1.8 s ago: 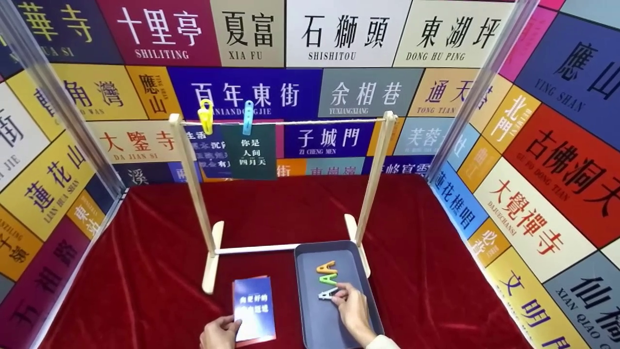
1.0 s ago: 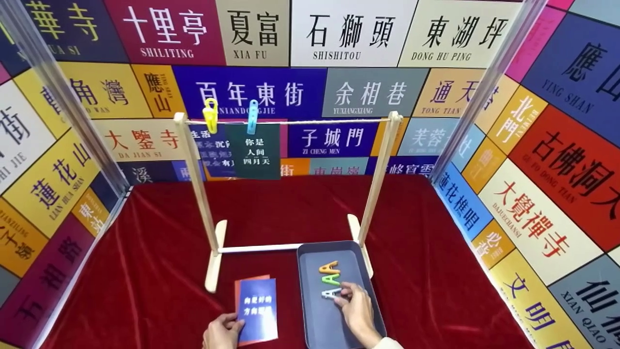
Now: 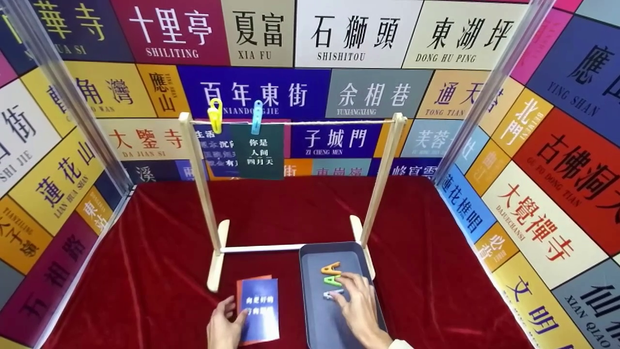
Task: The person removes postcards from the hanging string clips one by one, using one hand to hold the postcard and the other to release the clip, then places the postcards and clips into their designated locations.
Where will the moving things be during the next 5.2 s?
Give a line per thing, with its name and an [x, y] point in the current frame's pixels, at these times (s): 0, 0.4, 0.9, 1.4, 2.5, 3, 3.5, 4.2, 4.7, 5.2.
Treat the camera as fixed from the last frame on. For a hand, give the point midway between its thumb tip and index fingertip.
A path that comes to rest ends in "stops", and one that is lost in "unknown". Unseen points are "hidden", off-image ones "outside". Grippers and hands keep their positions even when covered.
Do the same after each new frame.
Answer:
left hand: [246, 299] [251, 290] [251, 275] [253, 257] [264, 229] [263, 215] [263, 201] [257, 182] [254, 171] [255, 164]
right hand: [338, 281] [334, 278] [335, 266] [324, 256] [311, 225] [306, 210] [296, 191] [284, 162] [280, 138] [272, 118]

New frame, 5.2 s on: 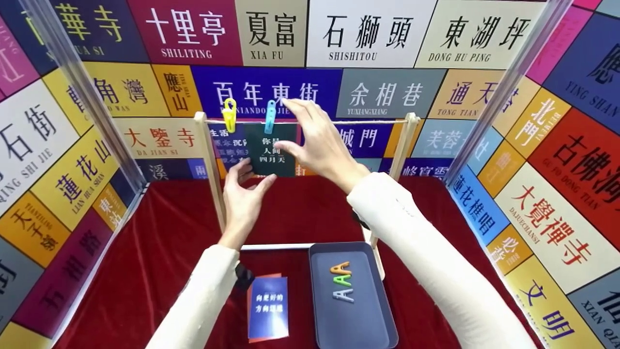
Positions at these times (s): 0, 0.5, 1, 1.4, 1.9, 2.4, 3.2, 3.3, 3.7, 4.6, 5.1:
right hand: [285, 117] [276, 102] [271, 99] [270, 102] [270, 105] [271, 107] [272, 110] [272, 109] [273, 104] [276, 97] [280, 98]

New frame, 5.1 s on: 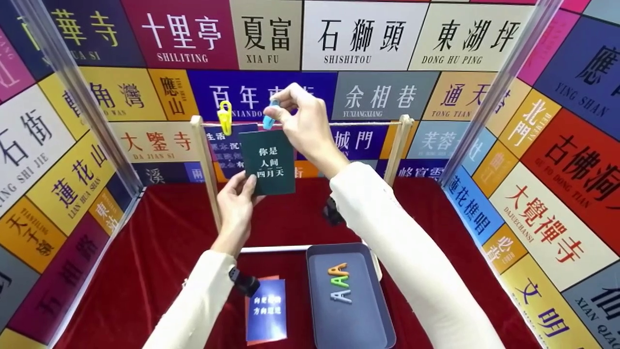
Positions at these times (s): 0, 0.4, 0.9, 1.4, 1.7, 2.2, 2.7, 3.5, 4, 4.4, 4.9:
dark green postcard: [267, 163] [269, 163] [270, 164] [269, 166] [269, 169] [270, 176] [273, 179] [269, 195] [271, 201] [268, 210] [270, 223]
light blue clothespin: [270, 115] [272, 113] [278, 111] [288, 119] [295, 123] [297, 136] [301, 137] [312, 161] [318, 176] [323, 186] [331, 199]
left hand: [260, 169] [263, 171] [263, 171] [263, 173] [263, 177] [264, 183] [266, 185] [262, 201] [264, 208] [262, 216] [263, 227]
right hand: [275, 101] [279, 99] [288, 97] [302, 107] [309, 111] [313, 126] [319, 128] [329, 152] [335, 166] [340, 179] [347, 193]

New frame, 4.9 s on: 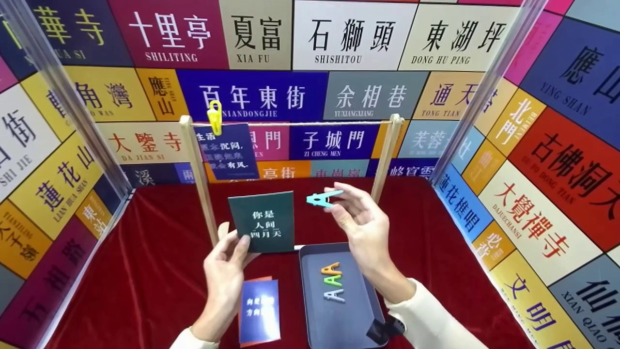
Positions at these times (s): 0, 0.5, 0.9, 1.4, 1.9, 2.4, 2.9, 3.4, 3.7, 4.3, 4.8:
dark green postcard: [263, 223] [265, 233] [267, 242] [270, 253] [271, 263] [269, 273] [270, 282] [269, 289] [270, 292] [269, 298] [267, 304]
light blue clothespin: [323, 199] [324, 212] [325, 221] [323, 233] [324, 239] [326, 248] [326, 257] [329, 266] [332, 273] [335, 283] [333, 290]
left hand: [255, 228] [257, 238] [260, 245] [260, 256] [264, 264] [263, 275] [268, 284] [266, 293] [266, 297] [264, 303] [262, 309]
right hand: [338, 192] [339, 204] [340, 214] [338, 226] [339, 232] [340, 242] [341, 250] [343, 260] [346, 267] [349, 276] [346, 285]

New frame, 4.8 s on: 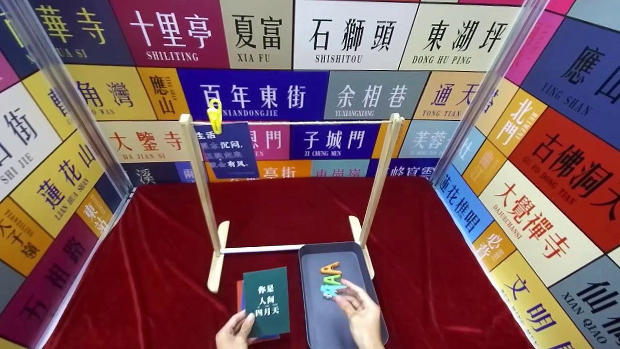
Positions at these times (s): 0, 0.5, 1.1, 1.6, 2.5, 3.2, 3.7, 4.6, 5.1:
light blue clothespin: [332, 289] [331, 296] [333, 303] stops
left hand: [262, 308] [258, 311] [256, 313] [252, 314] [252, 313] [254, 313] [250, 311] [242, 291] [243, 279]
right hand: [345, 284] [345, 291] [344, 299] [344, 301] [346, 300] [347, 302] [349, 300] [335, 288] [329, 279]

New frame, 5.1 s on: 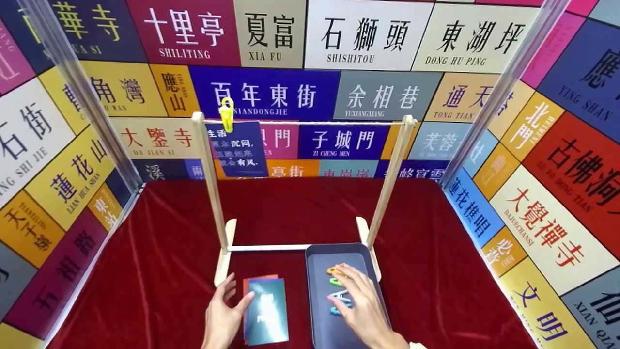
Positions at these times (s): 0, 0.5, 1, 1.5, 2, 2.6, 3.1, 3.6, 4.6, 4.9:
left hand: [250, 278] [252, 269] [252, 257] [249, 241] [250, 225] [253, 213] [247, 201] [239, 190] [238, 172] [238, 167]
right hand: [337, 281] [330, 272] [322, 260] [316, 247] [310, 232] [301, 226] [300, 214] [295, 204] [277, 171] [269, 157]

